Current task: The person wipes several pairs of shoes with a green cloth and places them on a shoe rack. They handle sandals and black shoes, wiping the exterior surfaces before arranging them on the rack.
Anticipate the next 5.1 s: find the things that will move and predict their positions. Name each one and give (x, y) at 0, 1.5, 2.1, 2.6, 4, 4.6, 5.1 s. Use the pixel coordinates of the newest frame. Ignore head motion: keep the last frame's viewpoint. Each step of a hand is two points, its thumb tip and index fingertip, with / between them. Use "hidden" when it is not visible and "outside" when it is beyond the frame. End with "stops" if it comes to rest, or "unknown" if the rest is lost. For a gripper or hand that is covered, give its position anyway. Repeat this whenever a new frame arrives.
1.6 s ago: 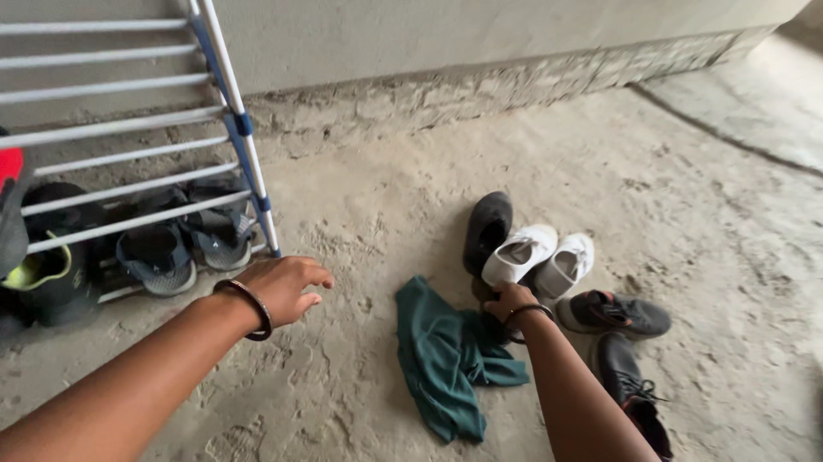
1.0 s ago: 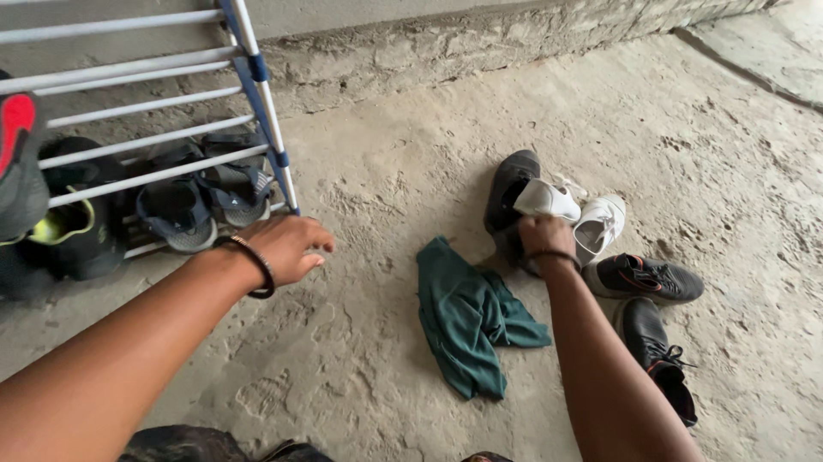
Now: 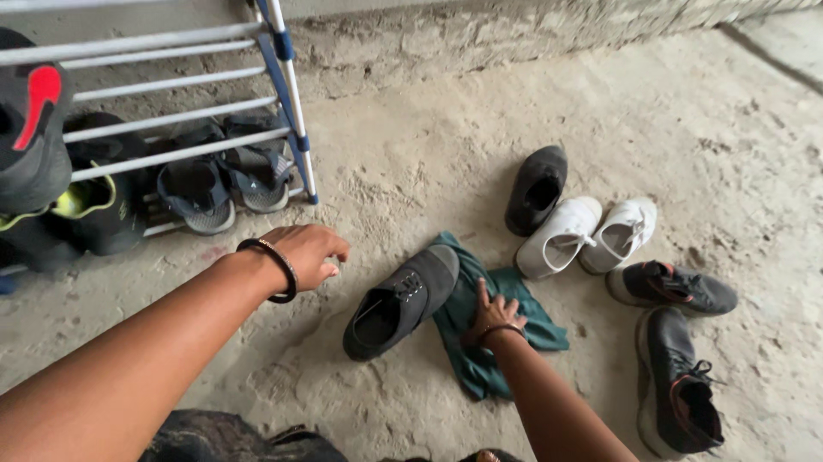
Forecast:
black canvas lace-up shoe: (401, 302) (401, 302) (401, 305) (401, 298) (373, 313) (370, 305) (367, 298)
green cloth: (486, 318) (463, 243) (402, 284) (453, 306) (414, 315) (372, 275) (363, 301)
left hand: (331, 274)/(339, 261) (390, 257)/(389, 250) (400, 322)/(397, 311) (404, 306)/(396, 296) (381, 296)/(378, 290) (351, 315)/(352, 304) (359, 302)/(359, 289)
right hand: (462, 336)/(483, 277) (476, 264)/(488, 234) (429, 308)/(421, 273) (471, 309)/(474, 296) (432, 286)/(425, 244) (412, 309)/(403, 285) (395, 309)/(382, 268)

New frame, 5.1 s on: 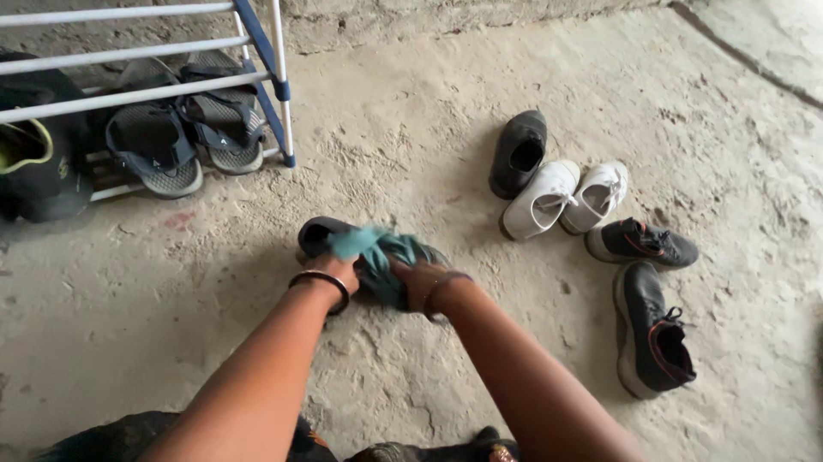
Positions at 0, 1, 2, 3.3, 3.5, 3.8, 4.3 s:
black canvas lace-up shoe: (363, 267) (400, 259) (392, 243) (432, 162) (452, 121) (384, 238) (376, 238)
green cloth: (382, 258) (414, 205) (517, 296) stops
left hand: (355, 270)/(354, 258) (379, 237)/(384, 247) (342, 244)/(344, 243) (340, 234)/(338, 232) (337, 236)/(337, 235) (340, 228)/(340, 224) (375, 208)/(375, 196)
right hand: (403, 271)/(386, 230) (456, 212)/(455, 189) (368, 308)/(391, 291) (448, 183)/(450, 181) (432, 209)/(435, 212) (381, 286)/(382, 281) (462, 187)/(463, 179)

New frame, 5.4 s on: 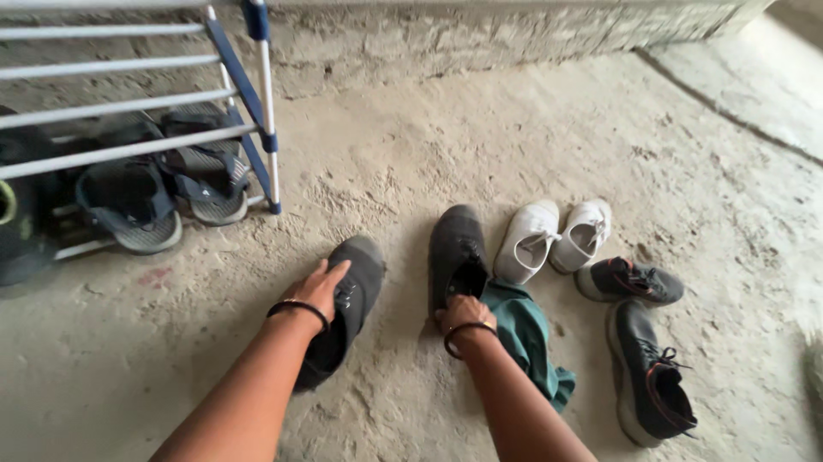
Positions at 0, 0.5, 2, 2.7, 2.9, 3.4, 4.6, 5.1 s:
black canvas lace-up shoe: (345, 305) (320, 340) (307, 328) stops
black canvas lace-up shoe: (458, 261) (438, 304) (424, 342) (409, 370) stops
left hand: (319, 304)/(344, 262) (320, 311)/(333, 271) (378, 337)/(388, 323) (416, 370)/(413, 332) (422, 356)/(418, 328) (413, 350)/(414, 327) (423, 329)/(417, 315) (406, 326)/(408, 322)
right hand: (432, 316)/(451, 310) (435, 294)/(448, 298) (443, 331)/(439, 309) (439, 311)/(428, 310) (443, 308)/(431, 309) (447, 314)/(440, 316) (437, 318)/(440, 330) (444, 318)/(447, 320)

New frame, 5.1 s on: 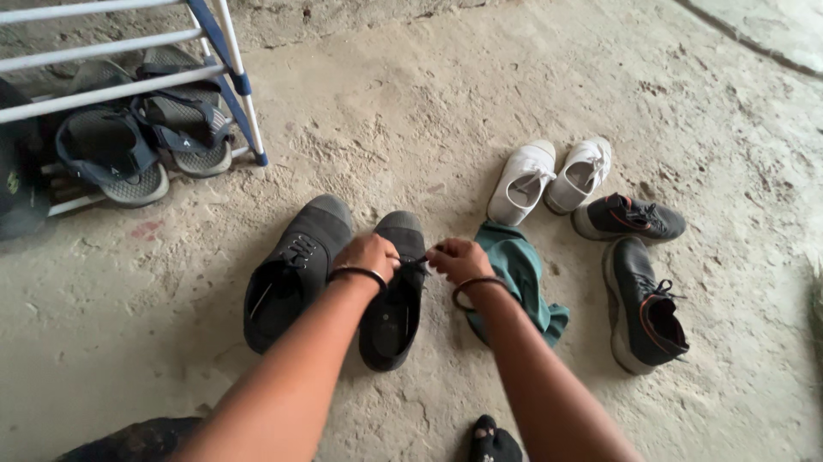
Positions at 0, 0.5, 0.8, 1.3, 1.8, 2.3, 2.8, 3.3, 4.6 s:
black canvas lace-up shoe: (392, 291) (399, 279) (398, 280) (380, 274) (377, 275) (370, 298) (368, 279) (380, 263) (389, 239)
green cloth: (518, 282) (513, 268) (494, 266) (584, 70) (496, 123) (406, 259) (402, 230) (391, 235) (415, 224)
left hand: (395, 260)/(398, 257) (404, 262)/(400, 241) (395, 294)/(388, 250) (360, 261)/(371, 241) (361, 253)/(361, 231) (389, 292)/(377, 295) (396, 264)/(396, 263) (384, 257)/(381, 251) (381, 253)/(386, 232)
right hand: (433, 253)/(437, 255) (485, 301)/(521, 256) (492, 281)/(501, 261) (540, 136)/(586, 113) (523, 153)/(532, 113) (429, 280)/(425, 258) (410, 272)/(399, 237) (398, 278)/(393, 246) (406, 252)/(416, 223)

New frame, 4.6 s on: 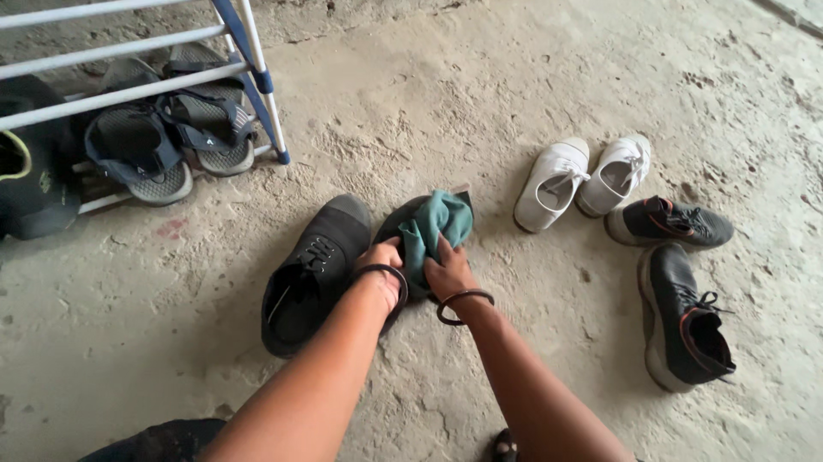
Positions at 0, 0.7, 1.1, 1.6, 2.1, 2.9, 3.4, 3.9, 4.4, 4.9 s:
black canvas lace-up shoe: (406, 244) (400, 263) (404, 278) (426, 265) (411, 279) (416, 269) (450, 249) (426, 201) (429, 171) (398, 201)
green cloth: (433, 231) (442, 234) (435, 241) (468, 247) (481, 228) (502, 256) (543, 212) (579, 271) (755, 53) (475, 205)
left hand: (398, 258)/(403, 236) (388, 266)/(394, 256) (404, 251)/(407, 244) (434, 259)/(431, 233) (426, 269)/(427, 256) (426, 276)/(435, 268) (456, 247)/(443, 219) (446, 166)/(412, 140) (511, 98)/(473, 46) (423, 134)/(408, 127)
right hand: (424, 259)/(434, 227) (419, 278)/(438, 246) (427, 295)/(441, 259) (479, 264)/(494, 248) (497, 243)/(507, 233) (537, 274)/(525, 258) (551, 237)/(547, 209) (635, 202)/(613, 190) (624, 218)/(610, 138) (558, 165)/(543, 69)

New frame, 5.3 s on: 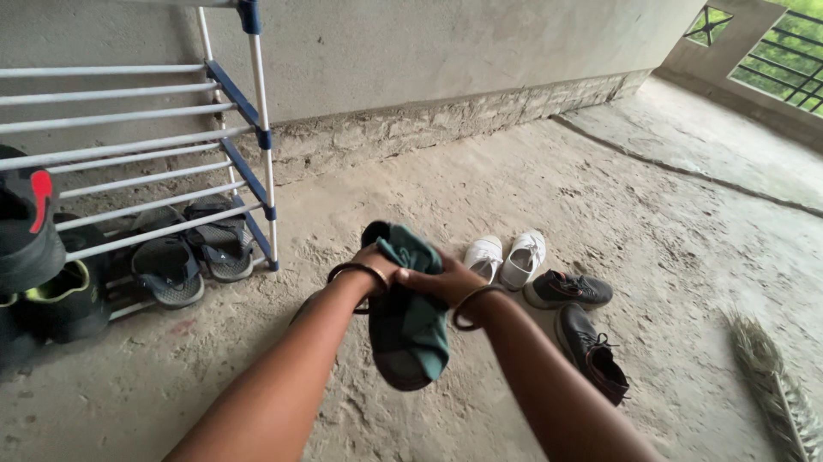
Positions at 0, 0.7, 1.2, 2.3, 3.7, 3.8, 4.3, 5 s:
black canvas lace-up shoe: (304, 309) (304, 309) (304, 309) (304, 309) (304, 309) (304, 309) (308, 357) (309, 338)
black canvas lace-up shoe: (396, 308) (386, 294) (385, 297) (346, 283) (381, 345) stops
green cloth: (417, 298) (573, 117) (454, 259) (411, 302) (484, 293) (475, 295) (425, 288) (428, 277)
left hand: (411, 266)/(396, 254) (395, 267)/(377, 262) (392, 276)/(379, 266) (375, 256)/(360, 258) (367, 291)/(370, 293) (355, 300)/(358, 299) (312, 347)/(304, 360) (316, 317)/(302, 319)
right hand: (400, 280)/(407, 251) (578, 148)/(615, 122) (467, 242)/(457, 214) (413, 311)/(403, 283) (493, 289)/(492, 260) (485, 289)/(485, 261) (437, 281)/(434, 251) (442, 276)/(439, 245)

